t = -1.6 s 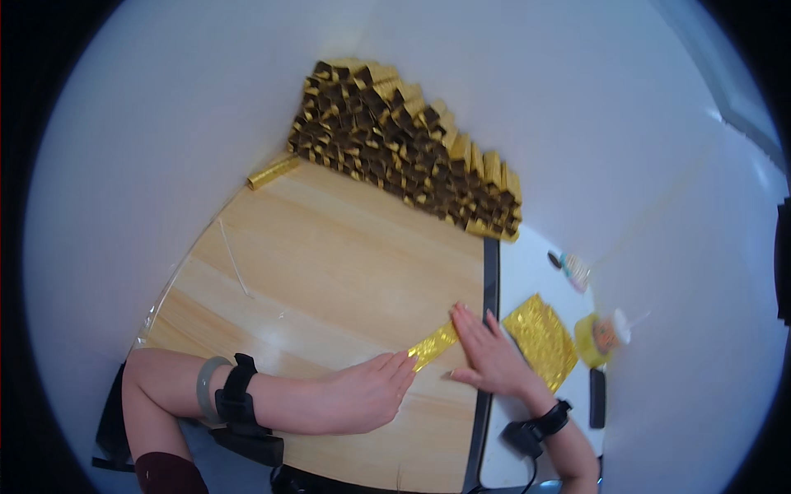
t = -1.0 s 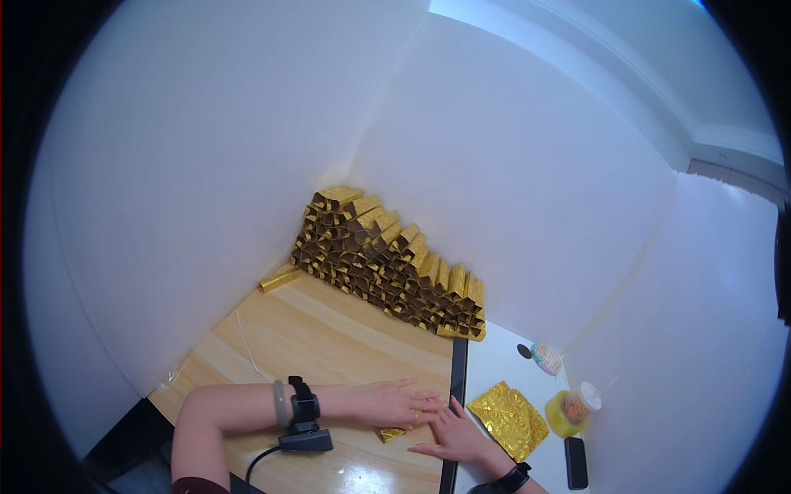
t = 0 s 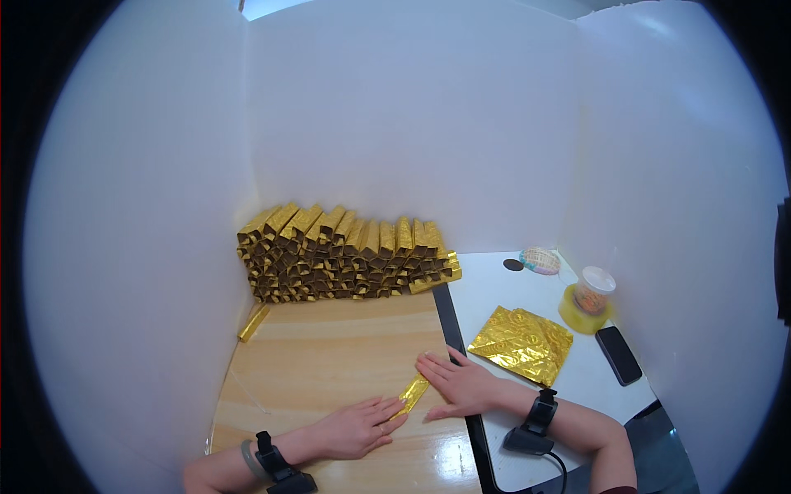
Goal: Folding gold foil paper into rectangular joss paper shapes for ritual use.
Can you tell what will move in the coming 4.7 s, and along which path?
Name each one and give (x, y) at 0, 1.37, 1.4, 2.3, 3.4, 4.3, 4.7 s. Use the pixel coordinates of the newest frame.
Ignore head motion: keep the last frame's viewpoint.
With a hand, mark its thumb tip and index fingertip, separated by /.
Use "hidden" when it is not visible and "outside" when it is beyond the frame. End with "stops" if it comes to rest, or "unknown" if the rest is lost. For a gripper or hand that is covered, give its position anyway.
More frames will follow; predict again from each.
folded gold foil paper: (413, 394) (414, 398) (415, 397) (431, 374) (431, 394) (415, 393) (417, 409)
left hand: (390, 442)/(405, 416) (390, 441)/(399, 424) (389, 440)/(398, 424) (416, 385)/(411, 380) (425, 411)/(441, 401) (397, 384)/(402, 359) (402, 405)/(404, 396)
right hand: (424, 419)/(421, 361) (436, 412)/(426, 364) (436, 411)/(426, 365) (450, 372)/(440, 354) (444, 359)/(441, 357) (442, 386)/(435, 356) (446, 401)/(441, 387)

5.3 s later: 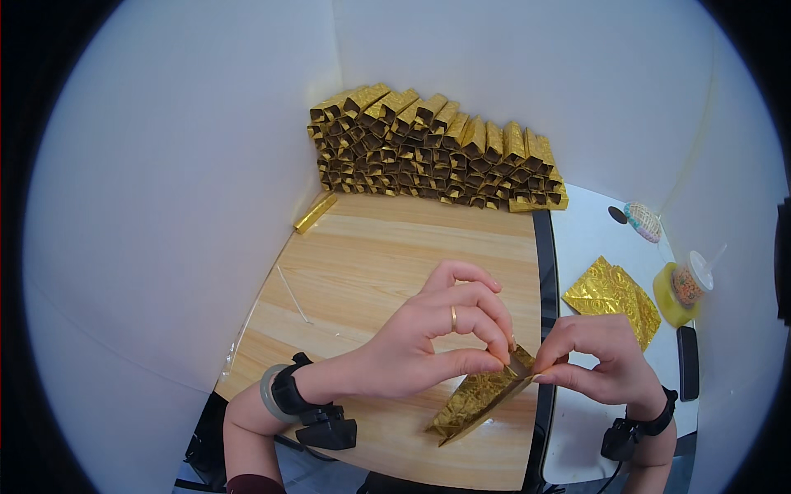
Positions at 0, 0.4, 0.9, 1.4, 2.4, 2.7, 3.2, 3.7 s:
folded gold foil paper: (480, 400) (484, 400) (476, 409) (462, 402) (480, 346) (479, 348) (474, 340) (484, 341)
left hand: (499, 375)/(497, 363) (501, 368)/(499, 358) (476, 316)/(472, 335) (479, 324)/(479, 344) (441, 384)/(441, 377) (439, 384)/(442, 372) (437, 390)/(439, 370) (434, 393)/(440, 378)
right hand: (534, 381)/(537, 371) (536, 381)/(538, 372) (560, 386)/(555, 374) (540, 411)/(539, 393) (524, 367)/(525, 356) (522, 372)/(524, 362) (509, 385)/(488, 370) (496, 376)/(477, 367)

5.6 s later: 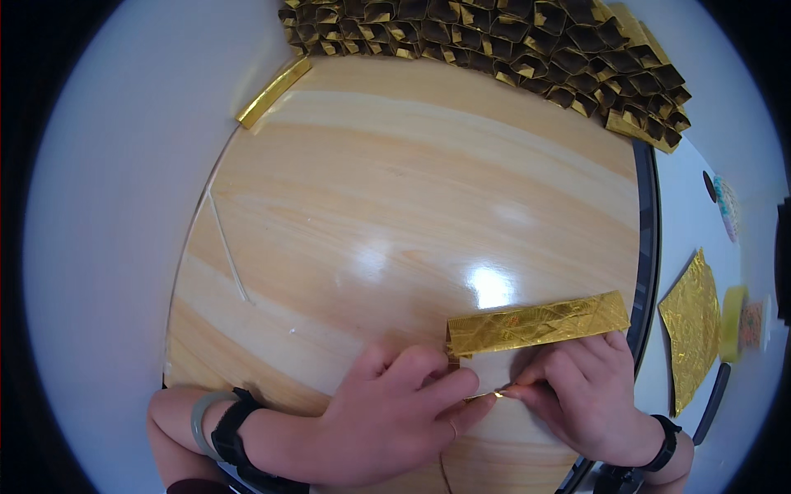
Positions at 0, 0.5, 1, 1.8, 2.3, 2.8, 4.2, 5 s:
left hand: (446, 413)/(462, 409) (449, 410)/(485, 397) (442, 412)/(489, 397) (427, 418)/(481, 403) (440, 411)/(506, 389) (463, 404)/(533, 373) (421, 409)/(476, 378) (402, 404)/(443, 382)
right hand: (511, 389)/(534, 379) (524, 384)/(543, 371) (584, 377)/(602, 350) (587, 372)/(599, 362) (591, 366)/(604, 355) (594, 390)/(565, 362) (600, 390)/(580, 351) (605, 386)/(587, 351)

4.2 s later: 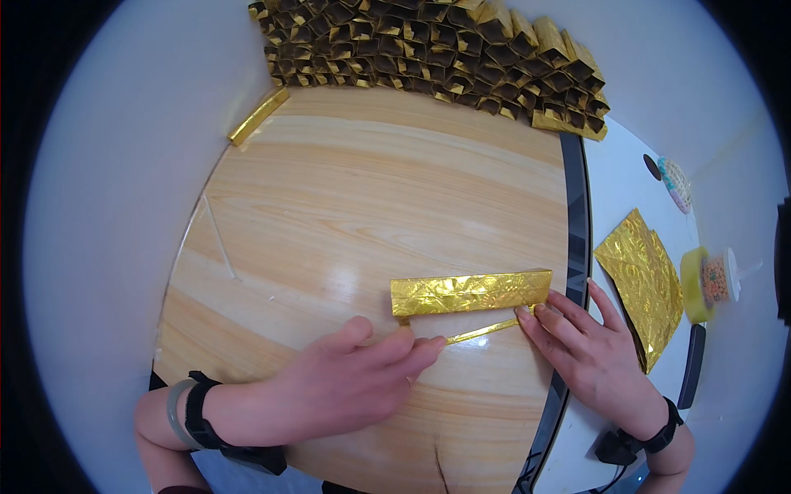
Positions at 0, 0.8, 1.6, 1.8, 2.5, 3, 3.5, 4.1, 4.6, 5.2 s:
folded gold foil paper: (471, 306) (471, 306) (461, 282) (463, 278) (533, 458) (485, 483) outside (485, 486) (512, 474) (538, 472)
left hand: (385, 378)/(430, 341) (368, 372)/(402, 348) (463, 210)/(500, 202) (506, 245)/(543, 223) (528, 392)/(524, 382) (549, 441)/(541, 427) (546, 449)/(534, 440) (537, 452)/(531, 443) (540, 437)/(542, 435) (560, 440)/(559, 434)
right hand: (556, 351)/(524, 312) (560, 347)/(533, 314) (565, 302)/(561, 273) (531, 306)/(532, 278) (606, 398)/(611, 353) (578, 457)/(600, 397) (569, 458)/(582, 398) (573, 451)/(580, 383) (589, 423)/(612, 367) (593, 443)/(599, 427)

